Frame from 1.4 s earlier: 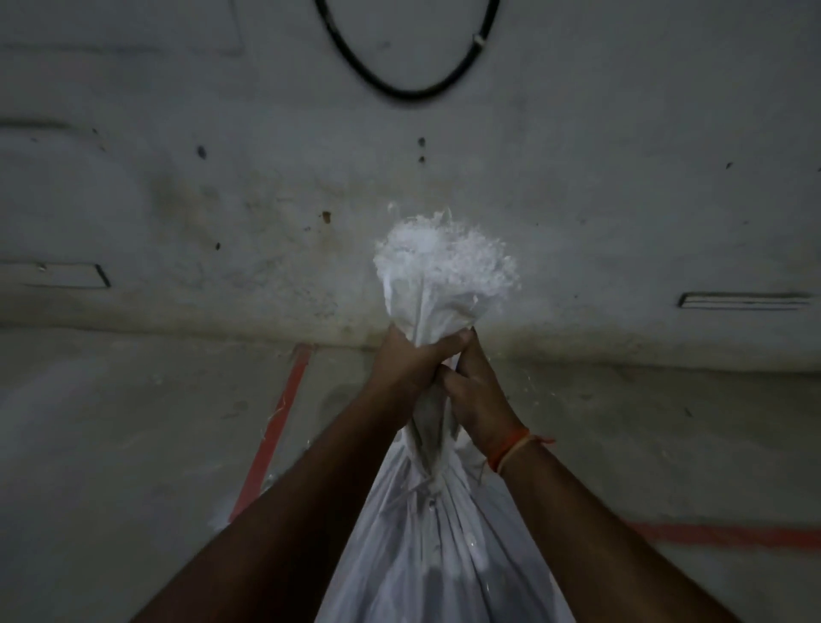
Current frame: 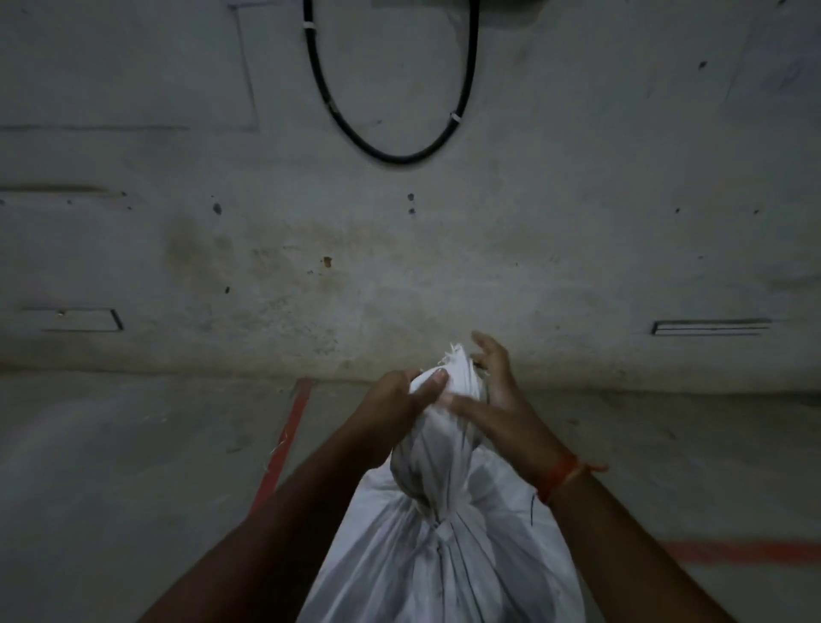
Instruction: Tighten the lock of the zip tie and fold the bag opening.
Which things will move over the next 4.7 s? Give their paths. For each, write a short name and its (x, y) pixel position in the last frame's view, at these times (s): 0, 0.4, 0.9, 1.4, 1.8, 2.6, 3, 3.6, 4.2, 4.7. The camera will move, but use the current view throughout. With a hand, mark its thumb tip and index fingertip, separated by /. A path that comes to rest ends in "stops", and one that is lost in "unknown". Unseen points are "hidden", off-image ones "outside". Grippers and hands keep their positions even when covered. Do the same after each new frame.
large white woven sack: (443, 546) (447, 562) (429, 573) (427, 573) (421, 575) (428, 578) (422, 559) (411, 386) outside outside
left hand: (448, 370)/(445, 398) (437, 379)/(431, 418) (462, 491)/(430, 414) (436, 431)/(441, 456) (441, 491)/(434, 444) (440, 614)/(403, 515) (426, 548)/(401, 495) (422, 347)/(417, 348) outside outside
right hand: (442, 392)/(472, 335) (455, 390)/(450, 412) (437, 439)/(443, 449) (450, 456)/(448, 437) (447, 472)/(433, 476) (435, 573)/(432, 502) (420, 541)/(438, 511) (421, 347)/(450, 350) outside outside

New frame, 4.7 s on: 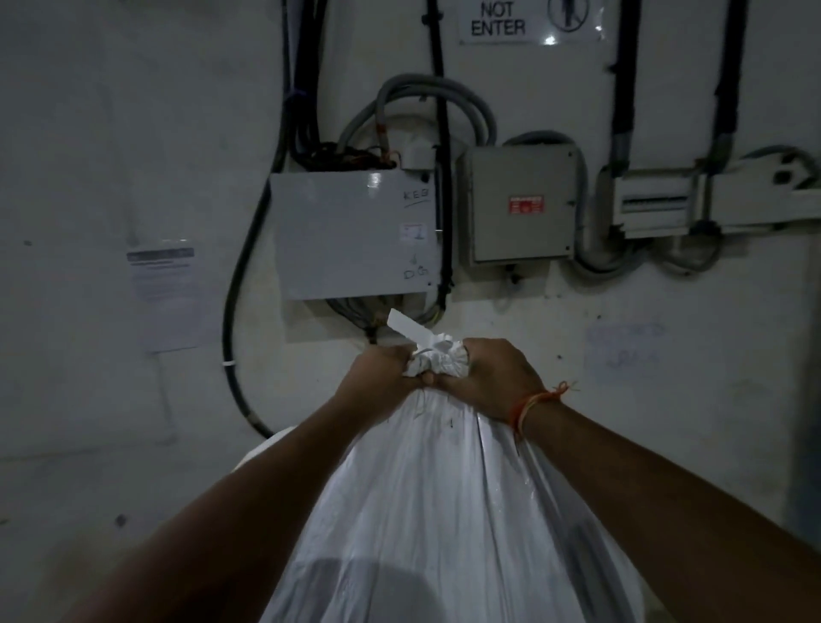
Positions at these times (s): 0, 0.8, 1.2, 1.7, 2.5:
large white woven sack: (443, 507) (772, 425) outside outside outside
left hand: (432, 375)/(417, 370) (739, 322)/(692, 328) (792, 335)/(764, 336) (797, 443)/(758, 438) outside
right hand: (421, 378)/(450, 370) (730, 322)/(736, 317) (810, 331)/(796, 328) (807, 438)/(810, 442) outside

